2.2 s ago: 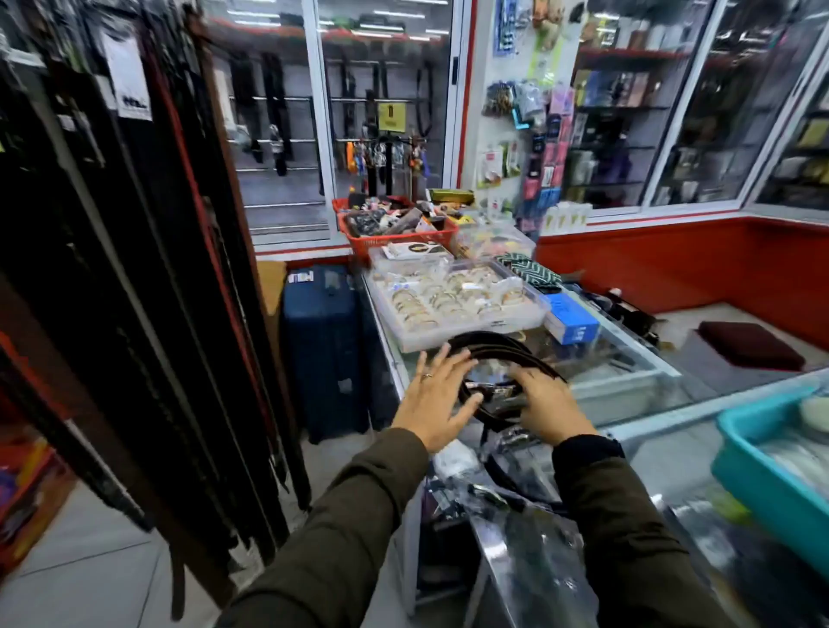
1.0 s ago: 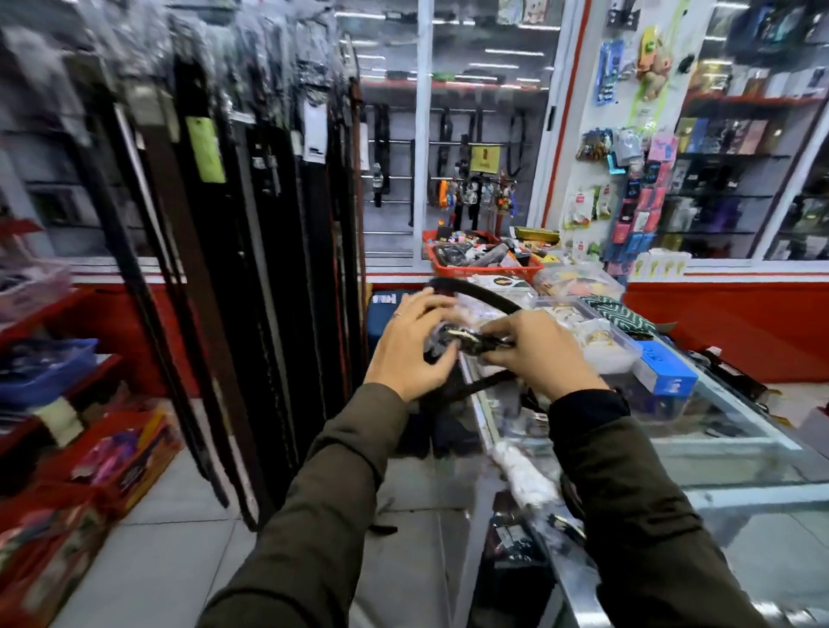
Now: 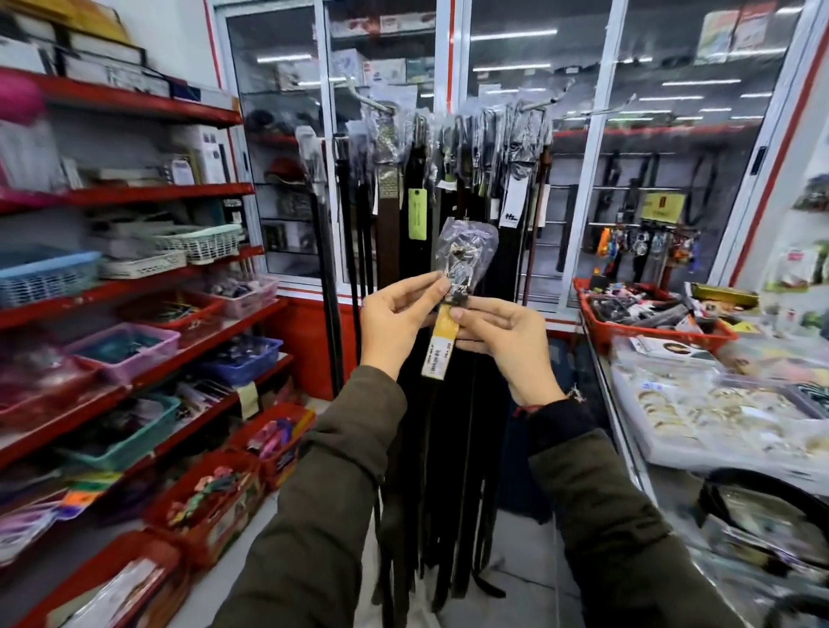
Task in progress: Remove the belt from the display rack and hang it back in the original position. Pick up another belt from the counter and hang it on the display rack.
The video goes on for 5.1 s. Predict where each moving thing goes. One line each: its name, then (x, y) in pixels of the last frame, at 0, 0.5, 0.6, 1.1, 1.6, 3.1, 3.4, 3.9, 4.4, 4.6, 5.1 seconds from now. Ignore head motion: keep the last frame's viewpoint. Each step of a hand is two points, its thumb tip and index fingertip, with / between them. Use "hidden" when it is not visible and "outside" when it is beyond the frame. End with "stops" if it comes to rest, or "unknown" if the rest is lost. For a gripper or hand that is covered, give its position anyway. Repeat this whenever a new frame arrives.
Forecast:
dark belt with yellow barcode tag: (447, 395) (388, 315) (380, 302) (356, 286) (360, 289) hidden hidden hidden (386, 339) stops
dark belt with yellow and white tag: (793, 610) (793, 610) (793, 610) (793, 610) (793, 610) (793, 610) outside (800, 620) (631, 560) (553, 541) (434, 431)
left hand: (443, 287)/(441, 278) (367, 185)/(361, 173) (356, 162)/(348, 151) (343, 128)/(337, 117) (355, 150)/(352, 140) outside/(790, 614) outside (693, 590)/(739, 581) (586, 460)/(577, 443) (545, 418)/(539, 400) (424, 308)/(423, 290)
right hand: (456, 316)/(457, 303) (390, 187)/(392, 184) (379, 162)/(381, 159) (365, 131)/(362, 132) (375, 153)/(374, 154) outside outside (739, 618)/(733, 605) (612, 486)/(609, 477) (566, 448)/(562, 437) (444, 321)/(444, 309)

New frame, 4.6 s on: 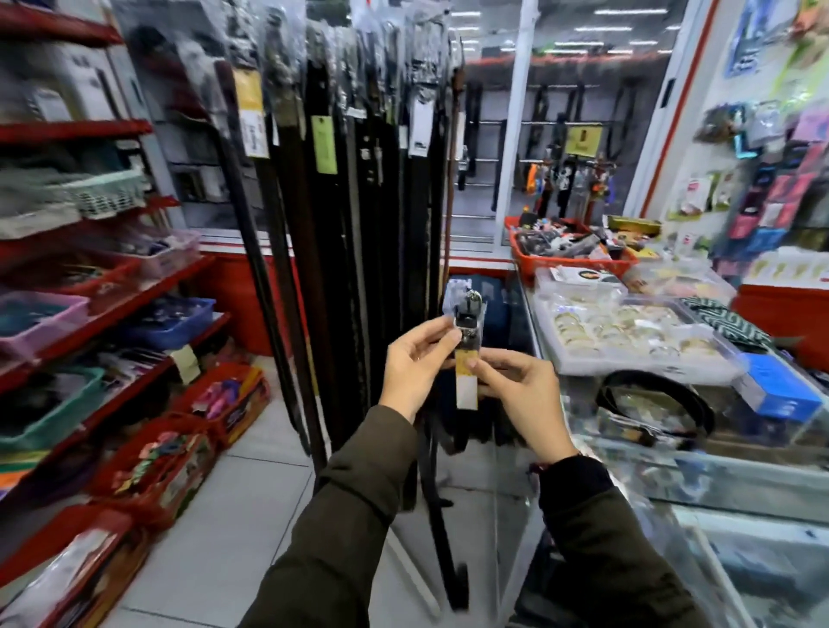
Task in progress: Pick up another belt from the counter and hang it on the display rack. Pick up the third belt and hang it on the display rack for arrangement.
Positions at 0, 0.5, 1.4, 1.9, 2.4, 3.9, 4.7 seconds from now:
dark belt with yellow and white tag: (451, 434) (347, 355) (267, 237) (275, 240) (288, 220) stops
black belt with silver buckle: (653, 409) (653, 409) (653, 409) (653, 409) (653, 409) (636, 407) (473, 373)
left hand: (454, 337)/(450, 322) (327, 237)/(326, 220) (213, 38)/(207, 19) (245, 106)/(232, 68) (391, 282)/(377, 238) (584, 419)/(584, 411) (459, 308)/(456, 307)
right hand: (470, 359)/(469, 351) (349, 249)/(350, 238) (242, 51)/(240, 42) (292, 114)/(282, 96) (411, 271)/(419, 229) (600, 434)/(606, 436) (465, 313)/(469, 315)

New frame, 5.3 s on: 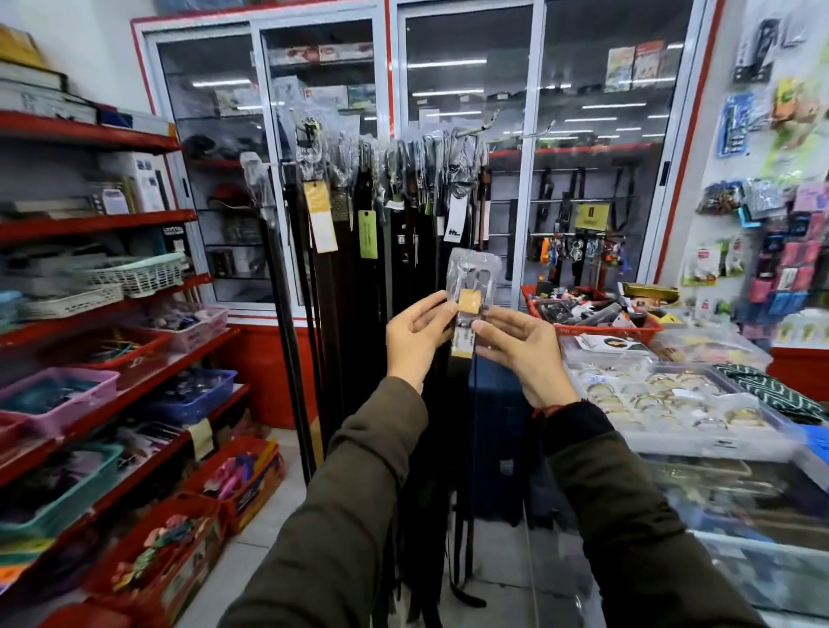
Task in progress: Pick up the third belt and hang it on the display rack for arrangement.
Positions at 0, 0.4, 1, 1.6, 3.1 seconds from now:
black belt with silver buckle: (461, 414) (488, 326) (505, 286) (479, 292) (479, 292)
left hand: (452, 313)/(446, 301) (461, 214)/(460, 212) (483, 162)/(481, 164) (482, 203)/(476, 162) (336, 215)/(317, 173)
right hand: (476, 330)/(480, 313) (490, 223)/(493, 209) (510, 174)/(508, 164) (486, 220)/(499, 179) (336, 242)/(337, 195)

